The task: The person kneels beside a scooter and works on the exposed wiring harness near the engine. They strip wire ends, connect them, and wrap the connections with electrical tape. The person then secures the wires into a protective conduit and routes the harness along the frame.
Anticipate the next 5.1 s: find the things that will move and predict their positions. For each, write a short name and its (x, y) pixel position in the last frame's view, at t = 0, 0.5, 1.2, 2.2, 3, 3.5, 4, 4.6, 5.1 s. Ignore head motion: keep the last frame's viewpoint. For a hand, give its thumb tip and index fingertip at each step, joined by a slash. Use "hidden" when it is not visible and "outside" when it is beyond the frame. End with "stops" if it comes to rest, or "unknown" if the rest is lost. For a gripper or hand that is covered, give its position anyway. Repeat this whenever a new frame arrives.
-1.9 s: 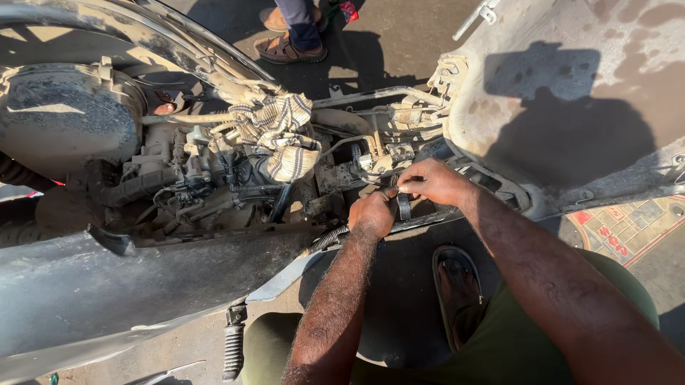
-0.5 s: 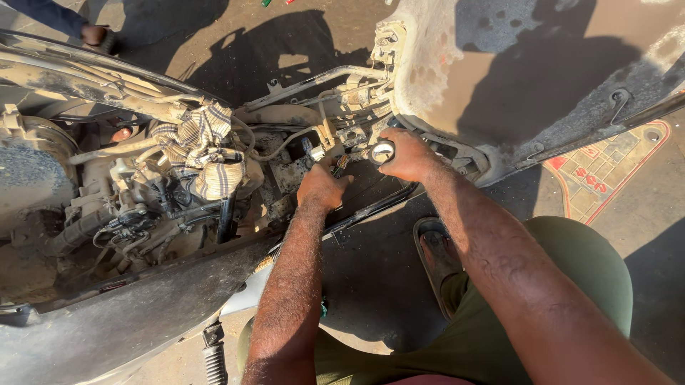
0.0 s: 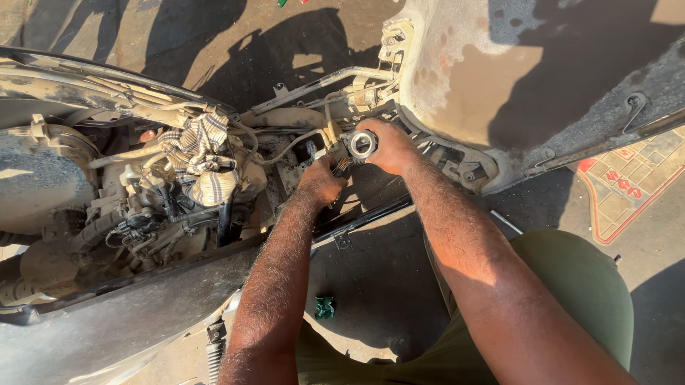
black electrical tape roll: (362, 144) (356, 148) (364, 153) (355, 163) (331, 163) (331, 167) (353, 140) (371, 163) (359, 176)
wiring harness with ribbed black conduit: (341, 166) (341, 166) (343, 163) (344, 177) (324, 213) (320, 218) (352, 169) (347, 166) (348, 182)
left hand: (344, 186)/(335, 164) (354, 184)/(338, 145) (346, 168)/(340, 157) (342, 170)/(338, 162) (355, 185)/(348, 179) (353, 184)/(348, 176) (355, 183)/(354, 164) (351, 176)/(340, 163) (355, 177)/(343, 166)
right hand: (365, 163)/(360, 131) (358, 158)/(347, 134) (370, 170)/(357, 137) (346, 189)/(355, 166) (349, 171)/(332, 151) (334, 162)/(332, 147) (360, 137)/(350, 114) (378, 168)/(369, 146) (358, 190)/(357, 175)

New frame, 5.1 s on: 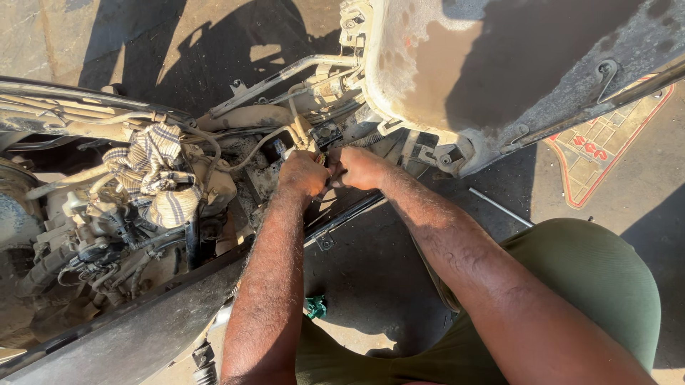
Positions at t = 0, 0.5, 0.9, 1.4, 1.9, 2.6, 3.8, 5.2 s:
black electrical tape roll: (334, 171) (312, 172) (309, 172) (313, 170) (309, 161) (344, 175) (314, 179) (342, 178)
wiring harness with ribbed black conduit: (323, 179) (296, 234) (319, 185) (318, 184) (318, 181) (324, 178) (332, 194) (329, 187)
left hand: (330, 173)/(316, 163) (327, 198)/(318, 182) (332, 204)/(319, 191) (327, 209)/(315, 181) (326, 212)/(318, 178) (330, 192)/(315, 187) (302, 179)/(287, 171) (328, 163)/(322, 177)
right hand: (334, 186)/(332, 170) (337, 170)/(312, 157) (327, 166)/(308, 165) (332, 162)/(307, 168) (320, 165)/(307, 150) (354, 184)/(344, 160) (328, 175)/(338, 160) (350, 186)/(351, 164)

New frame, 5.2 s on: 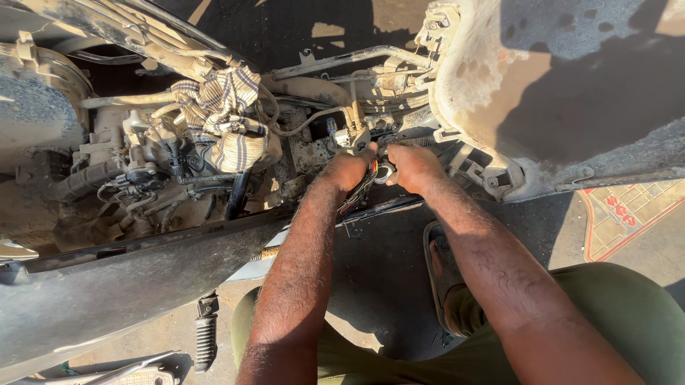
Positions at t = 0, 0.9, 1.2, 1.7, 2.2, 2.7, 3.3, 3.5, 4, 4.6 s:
black electrical tape roll: (382, 172) (389, 137) (376, 145) (388, 173) (358, 168) (347, 164) (386, 155) (393, 167) (363, 167) (368, 141)
wiring harness with ribbed black conduit: (367, 178) (367, 183) (365, 153) (370, 163) (364, 177) (360, 174) (368, 163) (371, 163) (360, 179) (361, 176)
left hand: (375, 154)/(362, 166) (376, 136)/(385, 120) (369, 160)/(356, 157) (378, 172)/(351, 169) (351, 172)/(333, 163) (333, 161)/(327, 157) (382, 175)/(362, 179) (380, 173)/(358, 176) (349, 167)/(339, 154) (351, 135)/(352, 120)
right hand: (387, 183)/(394, 161) (394, 150)/(398, 128) (381, 146)/(375, 131) (396, 179)/(395, 157) (371, 177)/(372, 171) (380, 165)/(382, 160) (385, 150)/(382, 139) (401, 169)/(397, 157) (383, 176)/(382, 172) (378, 157)/(368, 139)

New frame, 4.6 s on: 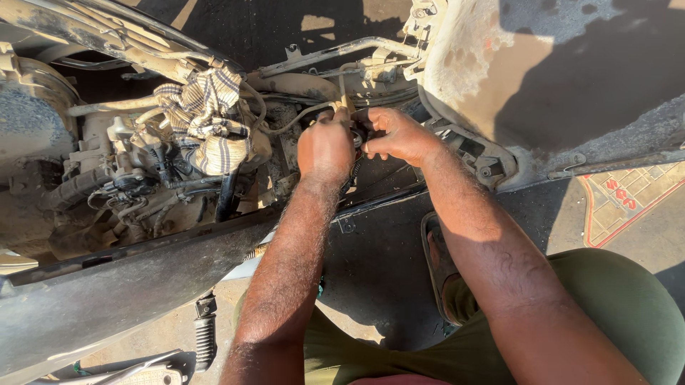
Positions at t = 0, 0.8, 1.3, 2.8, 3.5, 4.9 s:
black electrical tape roll: (358, 136) (369, 175) hidden (344, 147) (389, 170) (339, 160)
left hand: (340, 131)/(340, 115) (365, 168)/(348, 174) (359, 170)/(340, 175) (356, 169)/(350, 176) (357, 170)/(339, 181) (354, 181)/(345, 175)
right hand: (369, 151)/(358, 133) (375, 165)/(377, 166) (363, 155)/(366, 151) (354, 146)/(351, 136) (377, 158)/(380, 157) (355, 151)/(352, 145)

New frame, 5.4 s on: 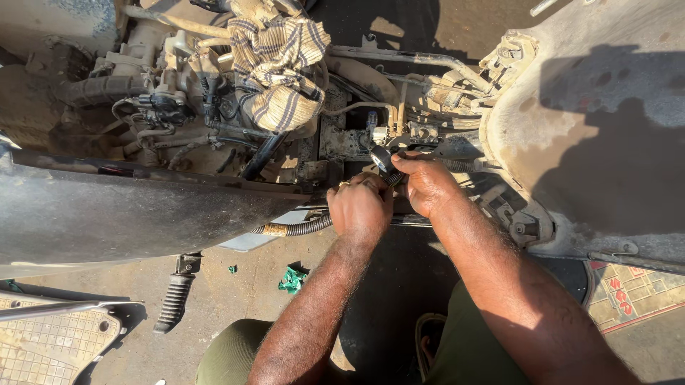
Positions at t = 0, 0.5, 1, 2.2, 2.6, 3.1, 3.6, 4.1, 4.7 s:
black electrical tape roll: (382, 159) (410, 178) (396, 191) (386, 158) (391, 177) (393, 198) (375, 172) (373, 167) (399, 191)
left hand: (388, 190)/(379, 193) (382, 193)/(373, 195) (389, 181)/(377, 185) (380, 196)/(381, 183) (372, 194)/(375, 179) (373, 194)/(374, 183) (377, 194)/(377, 183) (373, 203)/(380, 193) (364, 190)/(369, 185)
right hand: (396, 156)/(397, 151) (407, 161)/(403, 173) (407, 188)/(409, 195) (407, 142)/(390, 143) (416, 149)/(389, 175) (396, 198)/(395, 196) (403, 187)/(410, 159) (385, 154)/(379, 156) (397, 191)/(403, 189)

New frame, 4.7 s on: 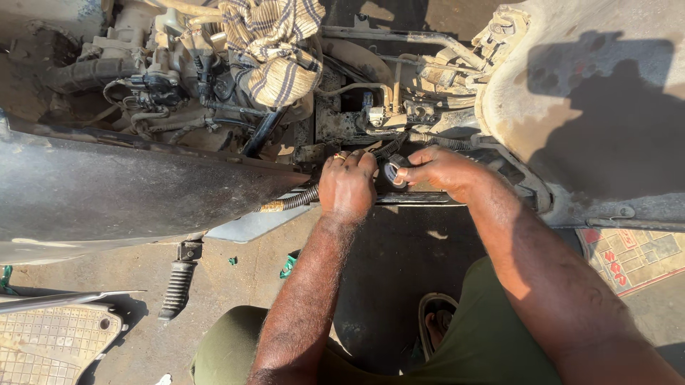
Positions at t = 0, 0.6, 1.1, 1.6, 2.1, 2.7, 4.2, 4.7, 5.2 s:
black electrical tape roll: (397, 171) (383, 179) (371, 149) (366, 145) (372, 138) (389, 173) hidden hidden hidden
left hand: (363, 171)/(368, 165) (375, 169)/(366, 169) (377, 170)/(365, 170) (371, 173)/(370, 171) (374, 167)/(363, 168) (363, 171)/(361, 164) (478, 177)/(482, 145) unknown
right hand: (395, 171)/(402, 169) (389, 166)/(386, 152) (388, 147)/(397, 138) (373, 139)/(374, 144) (385, 140)/(380, 136) (387, 183)/(386, 188) (435, 119)/(418, 108) unknown

